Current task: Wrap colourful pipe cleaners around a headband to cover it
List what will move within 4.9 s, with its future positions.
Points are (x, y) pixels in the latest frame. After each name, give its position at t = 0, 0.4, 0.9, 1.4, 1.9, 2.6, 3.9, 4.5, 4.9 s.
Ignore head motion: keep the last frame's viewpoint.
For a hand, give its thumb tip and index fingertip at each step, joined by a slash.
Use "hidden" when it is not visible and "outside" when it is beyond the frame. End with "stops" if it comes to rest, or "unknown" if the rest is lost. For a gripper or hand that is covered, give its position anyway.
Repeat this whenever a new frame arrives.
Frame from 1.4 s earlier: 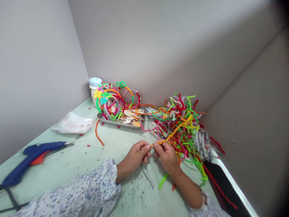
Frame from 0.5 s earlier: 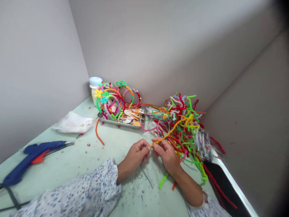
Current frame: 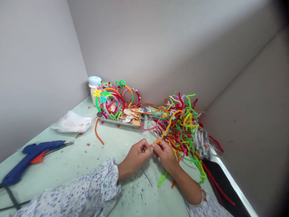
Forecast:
orange pipe cleaner: (168, 128) (164, 129) (167, 132) (163, 130) (163, 131) (163, 132) (163, 134) stops
left hand: (150, 150)/(148, 152) (150, 145)/(152, 153) (150, 145)/(150, 151) (150, 150)/(150, 155) (150, 152)/(149, 157) (152, 149)/(154, 154) (151, 148)/(155, 152) (151, 145)/(151, 149) (152, 147)/(152, 150)
right hand: (153, 144)/(154, 149) (154, 143)/(154, 148) (153, 143)/(152, 148) (153, 143)/(154, 150) (157, 141)/(157, 149) (155, 142)/(154, 147) (159, 140)/(155, 143) (156, 142)/(152, 143) (157, 141)/(158, 148)

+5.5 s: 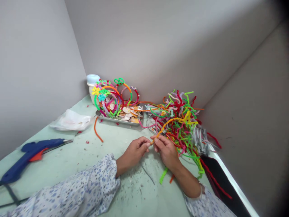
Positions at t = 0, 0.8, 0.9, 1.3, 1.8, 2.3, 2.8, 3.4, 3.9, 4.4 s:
orange pipe cleaner: (160, 131) (162, 130) (162, 130) (163, 128) (165, 128) (166, 129) (165, 130) (164, 128) (162, 131) (159, 133)
right hand: (156, 139)/(152, 139) (157, 137)/(154, 140) (157, 137)/(154, 139) (158, 136)/(156, 141) (160, 135)/(157, 138) (162, 135)/(160, 139) (163, 134)/(159, 138) (160, 136)/(157, 140) (158, 138)/(158, 146) (156, 139)/(151, 138)

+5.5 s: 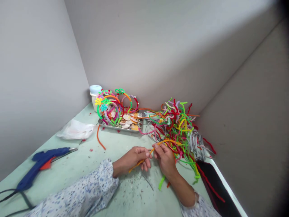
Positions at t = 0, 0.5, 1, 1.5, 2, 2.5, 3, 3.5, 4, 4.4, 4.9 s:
left hand: (151, 154)/(151, 159) (149, 153)/(148, 158) (150, 152)/(151, 157) (151, 154)/(151, 158) (151, 152)/(150, 156) (151, 152)/(150, 157) (149, 147)/(152, 158) (152, 155)/(150, 157) (151, 151)/(150, 156) (151, 153)/(153, 156) (151, 158)/(151, 160)
right hand: (156, 146)/(152, 148) (157, 144)/(154, 148) (156, 145)/(153, 148) (158, 143)/(156, 151) (156, 144)/(154, 152) (156, 143)/(155, 151) (162, 141)/(159, 147) (162, 141)/(160, 147) (153, 146)/(151, 153) (155, 145)/(152, 149) (158, 144)/(154, 148)

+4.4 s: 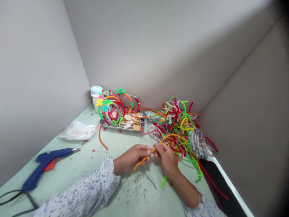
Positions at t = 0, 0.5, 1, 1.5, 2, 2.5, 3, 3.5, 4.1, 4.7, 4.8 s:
orange pipe cleaner: (156, 146) (158, 147) (160, 146) (162, 145) (163, 145) (159, 145) (154, 151) (152, 153) (150, 161) (148, 160) (148, 159)
left hand: (153, 152)/(155, 156) (153, 157)/(153, 160) (152, 156)/(153, 160) (152, 159)/(154, 161) (152, 160)/(151, 160) (151, 152)/(154, 157) (153, 160)/(152, 162) (151, 158)/(150, 161) (154, 159)/(151, 160) (153, 158)/(151, 159) (153, 157)/(151, 158)
right hand: (157, 144)/(154, 148) (160, 143)/(156, 147) (163, 142)/(160, 145) (167, 141)/(163, 144) (167, 141)/(164, 145) (157, 145)/(156, 150) (157, 145)/(155, 150) (161, 142)/(158, 143) (156, 145)/(155, 148) (161, 142)/(160, 138) (161, 142)/(158, 138)

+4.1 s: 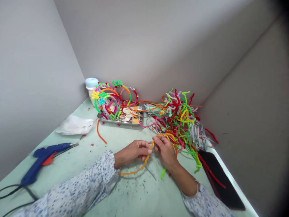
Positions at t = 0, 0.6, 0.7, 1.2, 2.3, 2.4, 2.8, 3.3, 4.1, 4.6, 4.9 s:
orange pipe cleaner: (149, 154) (147, 153) (147, 152) (146, 155) (147, 158) (147, 159) (148, 160) (140, 163) (139, 168) (137, 167) (137, 165)
right hand: (155, 138)/(154, 141) (161, 135)/(159, 131) (160, 135)/(158, 131) (161, 132)/(160, 137) (158, 133)/(158, 139) (158, 133)/(158, 139) (159, 133)/(159, 139) (155, 136)/(155, 134) (162, 132)/(161, 134) stops

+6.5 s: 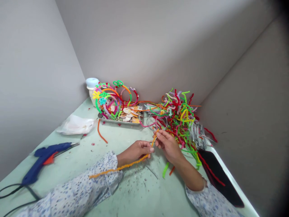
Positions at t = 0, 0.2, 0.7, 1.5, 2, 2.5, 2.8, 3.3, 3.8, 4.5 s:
orange pipe cleaner: (137, 162) (137, 163) (140, 162) (142, 157) (147, 155) (151, 150) (153, 145) (156, 142) (159, 138) (162, 133)
left hand: (155, 150)/(151, 154) (155, 151)/(152, 153) (154, 151)/(154, 148) (153, 149)/(153, 149) (154, 150)/(153, 151) (154, 151)/(153, 152) (154, 148)/(154, 150) (154, 148)/(152, 150) (154, 148)/(152, 149) (152, 144)/(153, 148)
right hand: (159, 133)/(155, 134) (158, 134)/(157, 136) (162, 132)/(160, 133) (162, 132)/(161, 134) (167, 128)/(167, 131) (172, 127)/(172, 128) (173, 127)/(170, 126) (160, 134)/(156, 138) (164, 131)/(160, 133) (157, 137)/(156, 140)

